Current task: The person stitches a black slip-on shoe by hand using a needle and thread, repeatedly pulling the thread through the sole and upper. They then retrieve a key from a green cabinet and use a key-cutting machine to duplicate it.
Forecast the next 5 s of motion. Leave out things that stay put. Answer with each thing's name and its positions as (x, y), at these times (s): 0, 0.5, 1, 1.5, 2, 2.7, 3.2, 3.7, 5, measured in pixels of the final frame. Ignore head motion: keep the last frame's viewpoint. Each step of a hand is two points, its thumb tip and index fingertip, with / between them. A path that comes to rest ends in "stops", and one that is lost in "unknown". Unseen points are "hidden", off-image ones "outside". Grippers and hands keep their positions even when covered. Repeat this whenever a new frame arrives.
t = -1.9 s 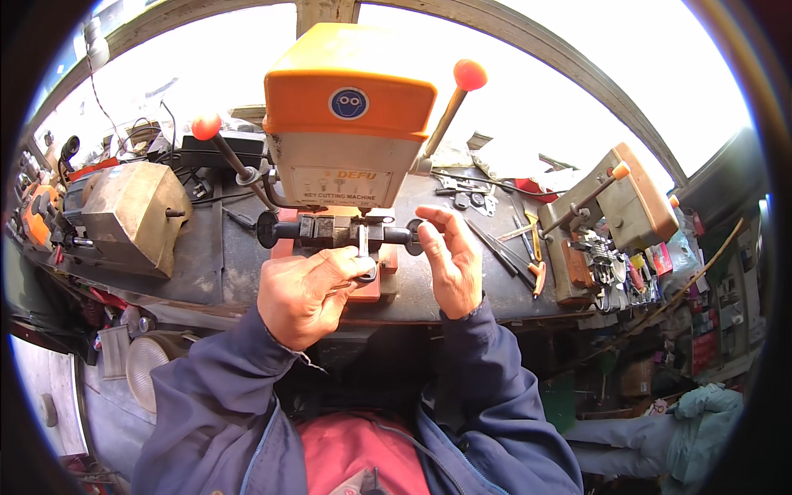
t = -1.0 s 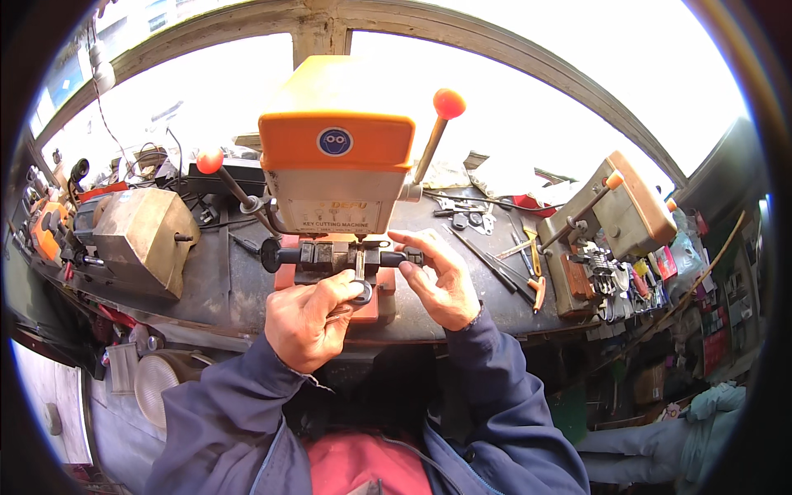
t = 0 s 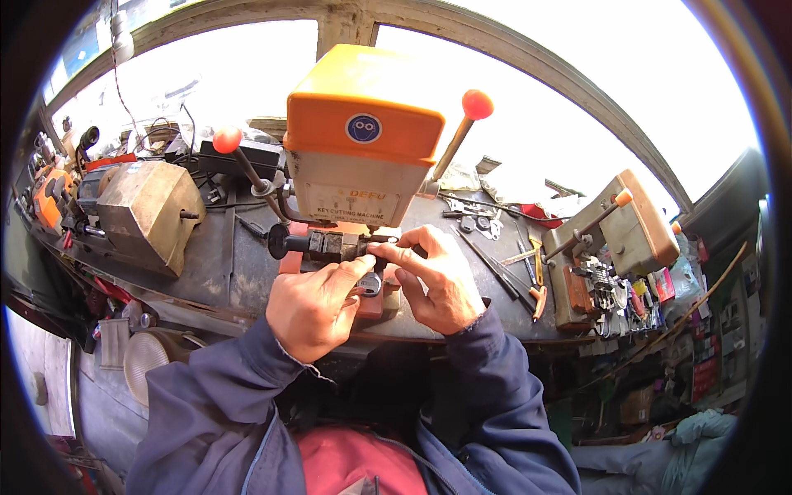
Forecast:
black clamp wing knob: (415, 251) (424, 254) (426, 259) (430, 259) (425, 255) (407, 258) stops
left hand: (354, 296)/(370, 258) (371, 301)/(369, 252) (367, 298)/(371, 253) (369, 311)/(365, 256) (371, 314)/(368, 255) (379, 321)/(372, 255) (374, 324)/(364, 262) (363, 306)/(372, 260) (267, 248)/(282, 241)
right hand: (407, 274)/(377, 246) (410, 258)/(405, 243) (411, 268)/(412, 252) (413, 246)/(404, 245) (405, 263)/(403, 247) (412, 266)/(409, 257) (404, 272)/(396, 278) (399, 249)/(401, 231) (419, 304)/(416, 288)

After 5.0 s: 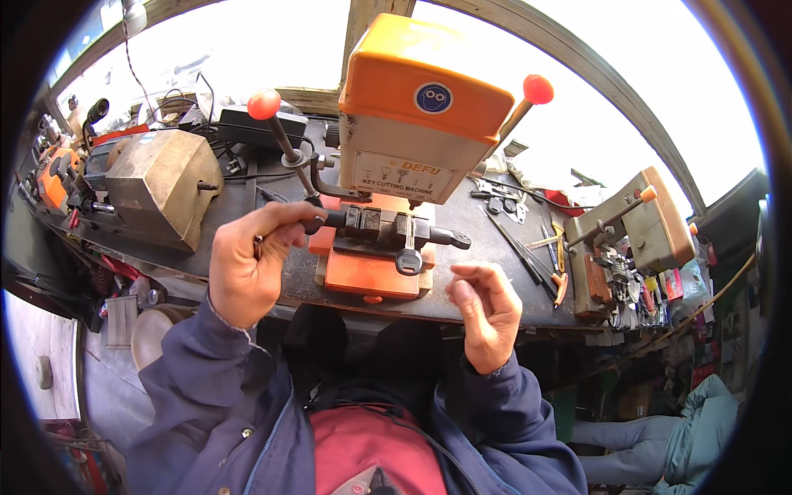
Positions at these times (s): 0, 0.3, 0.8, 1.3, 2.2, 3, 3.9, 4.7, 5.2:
left hand: (302, 221)/(318, 215) (320, 200)/(331, 192) (328, 205)/(340, 192) (245, 240)/(264, 237) (258, 293)/(274, 294) (283, 297)/(296, 299) (304, 267)/(317, 261) (296, 231)/(293, 209) (284, 214)/(284, 182)
right hand: (454, 284)/(452, 267) (471, 251)/(475, 231) (469, 248)/(471, 232) (491, 224)/(491, 220) (493, 202)/(494, 199) (485, 213)/(488, 214) (373, 225)/(383, 223) (397, 262)/(406, 250) (351, 339)/(349, 325)

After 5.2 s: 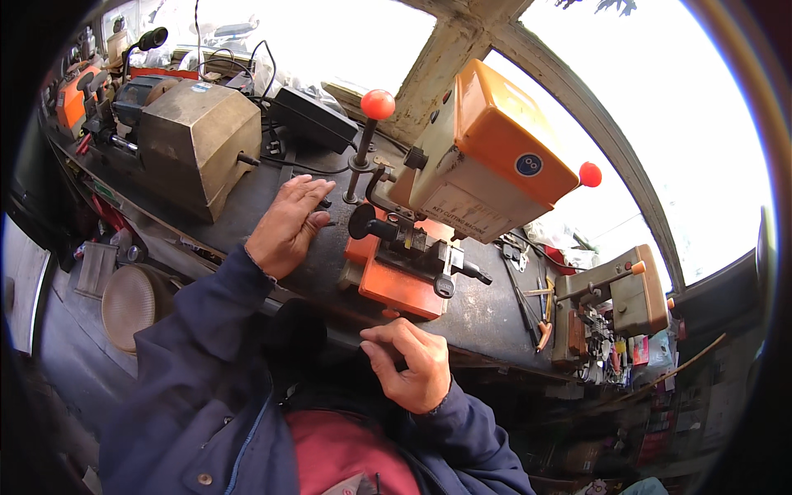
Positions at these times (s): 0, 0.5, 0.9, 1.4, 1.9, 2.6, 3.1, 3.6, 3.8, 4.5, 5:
blue-headed key: hidden (314, 350) (357, 345) (430, 258) (414, 267) (401, 269) (401, 270) (400, 268) (399, 269) (390, 269) (385, 269)
left hand: (321, 211)/(329, 179) (302, 309)/(349, 286) (337, 290)/(332, 339) (337, 245)/(341, 223) (349, 231)/(368, 201) (357, 236)/(369, 200) (350, 228)/(364, 216) (362, 221)/(362, 217) (356, 188)/(345, 231) (346, 231)/(362, 223) (359, 243)/(350, 221)
right hand: (368, 347)/(371, 333) (319, 358)/(318, 332) (359, 362)/(354, 323) (436, 271)/(435, 244) (420, 287)/(419, 251) (397, 295)/(411, 256) (396, 294)/(409, 253) (383, 295)/(415, 238) (380, 298)/(418, 242) (369, 310)/(414, 241) (368, 309)/(413, 242)

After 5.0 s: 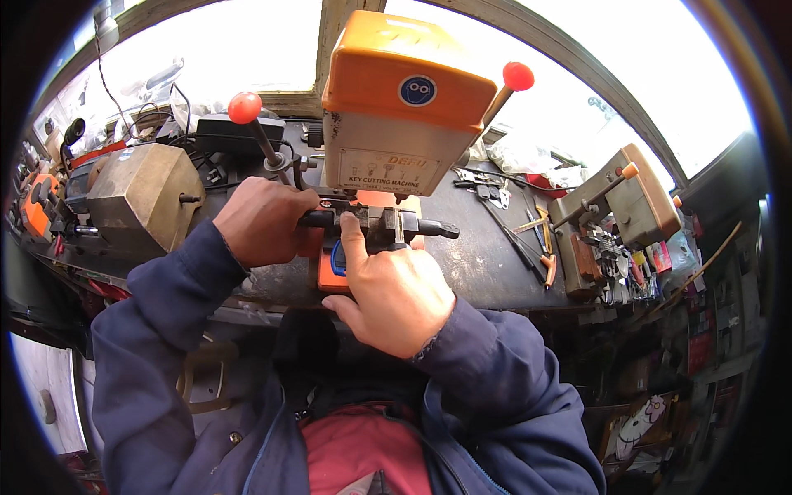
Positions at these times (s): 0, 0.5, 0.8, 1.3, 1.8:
left hand: (314, 238)/(298, 220) (311, 231)/(309, 198) (311, 207)/(316, 190) (320, 200)/(321, 191) (313, 200)/(322, 187)
right hand: (337, 302)/(360, 219) (343, 301)/(366, 217) (436, 283)/(448, 248) (446, 269)/(452, 246) (447, 272)/(451, 247)

